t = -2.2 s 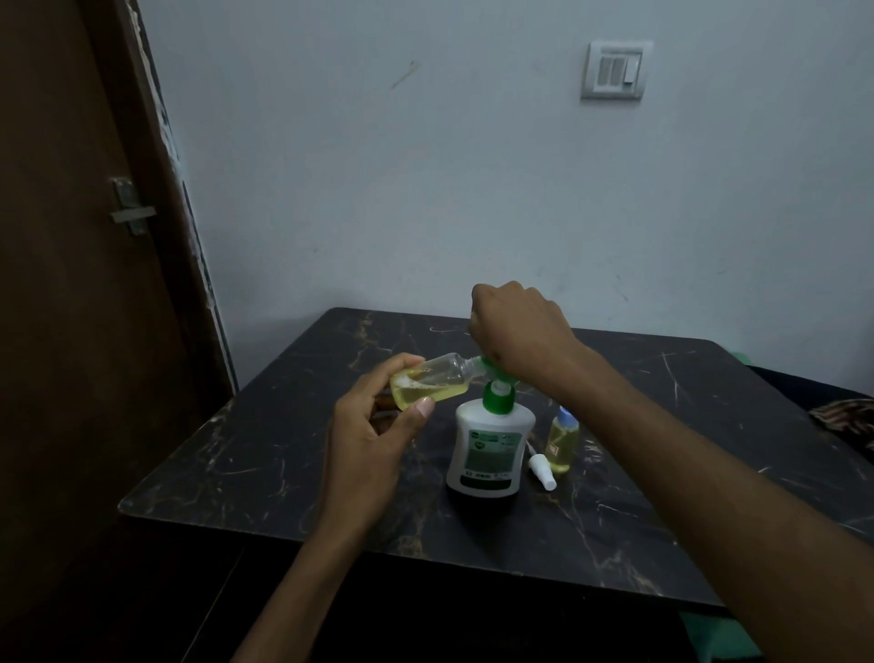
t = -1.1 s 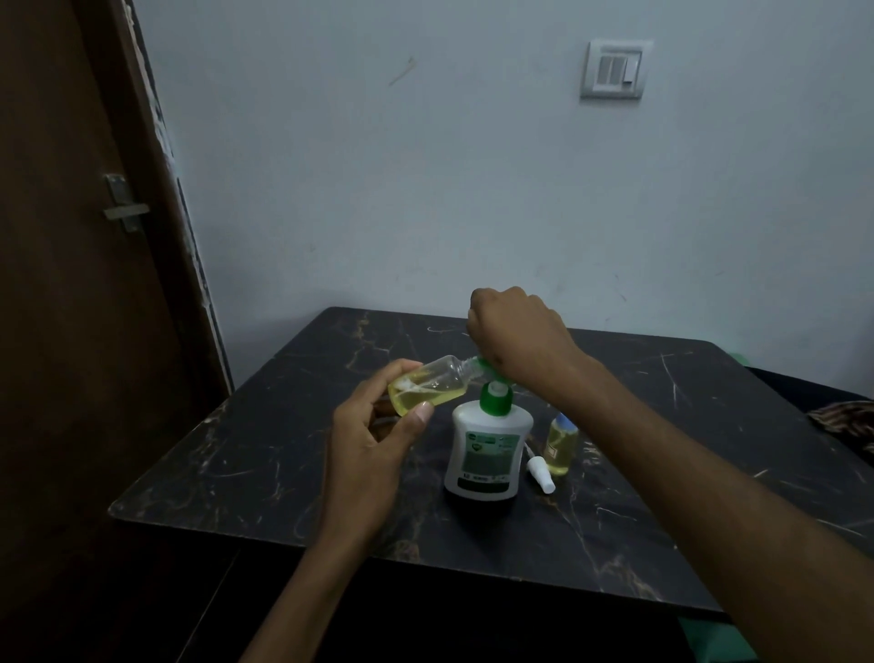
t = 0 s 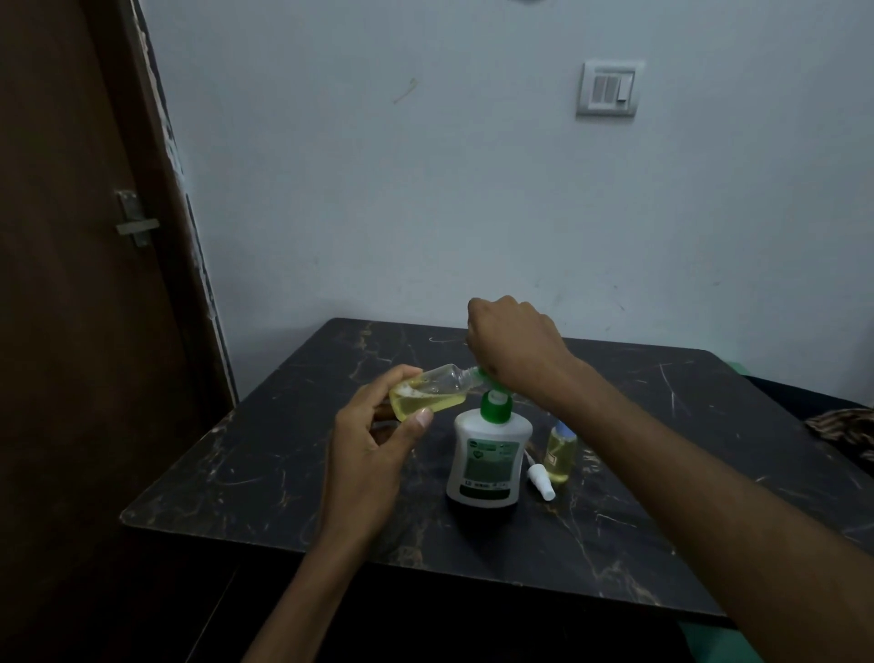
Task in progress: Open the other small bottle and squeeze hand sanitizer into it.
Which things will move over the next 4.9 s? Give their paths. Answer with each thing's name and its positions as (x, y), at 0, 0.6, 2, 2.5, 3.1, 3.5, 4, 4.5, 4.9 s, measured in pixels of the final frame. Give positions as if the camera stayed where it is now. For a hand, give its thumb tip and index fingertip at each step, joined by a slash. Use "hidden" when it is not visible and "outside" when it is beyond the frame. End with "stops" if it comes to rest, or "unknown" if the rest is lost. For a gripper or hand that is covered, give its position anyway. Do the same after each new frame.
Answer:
right hand: (475, 331)/(484, 329) (482, 342)/(486, 338) (482, 339)/(483, 336) (485, 347)/(482, 339) (478, 339)/(482, 337) (480, 343)/(485, 341) (477, 341)/(483, 340) (476, 342)/(482, 341) (475, 335)/(481, 336)

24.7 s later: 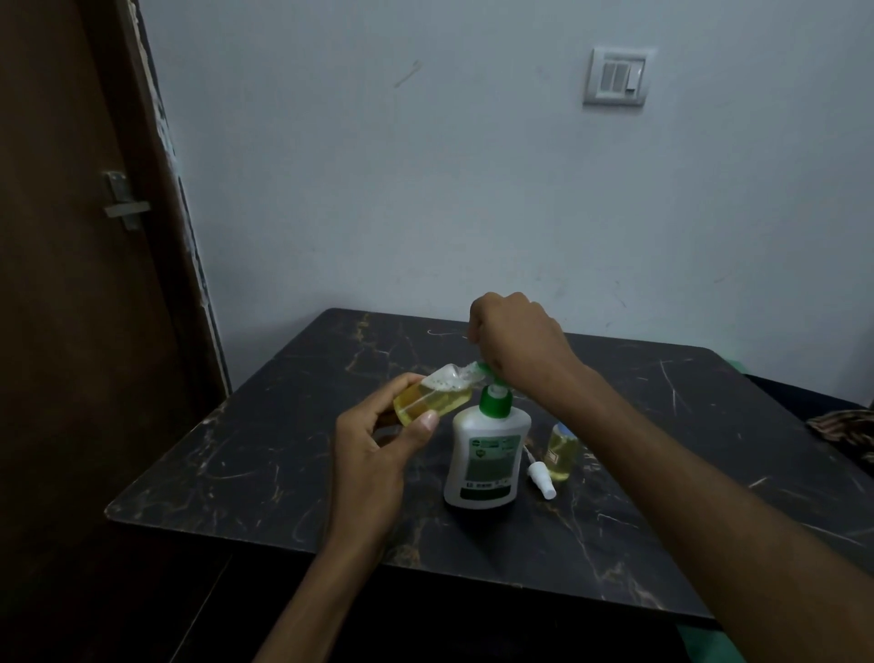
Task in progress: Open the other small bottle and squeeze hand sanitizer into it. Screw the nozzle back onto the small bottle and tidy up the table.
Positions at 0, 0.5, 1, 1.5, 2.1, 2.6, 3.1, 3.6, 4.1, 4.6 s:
small clear bottle of yellow liquid: (436, 394) (436, 393) (435, 393) (435, 394) (435, 394) (433, 396) (425, 399) (408, 431) (414, 477) (517, 526)
left hand: (434, 413)/(435, 378) (431, 415)/(431, 377) (432, 412)/(432, 379) (432, 413)/(432, 379) (432, 413)/(431, 379) (432, 414)/(432, 383) (426, 422)/(420, 397) (424, 455)/(411, 433) (441, 506)/(422, 462) (536, 567)/(528, 508)
right hand: (490, 340)/(479, 329) (491, 336)/(481, 324) (491, 335)/(479, 326) (493, 333)/(481, 323) (488, 326)/(477, 322) (492, 326)/(476, 321) (486, 313)/(477, 315) (494, 289)/(483, 294) (556, 320)/(549, 321) (545, 494)/(557, 473)

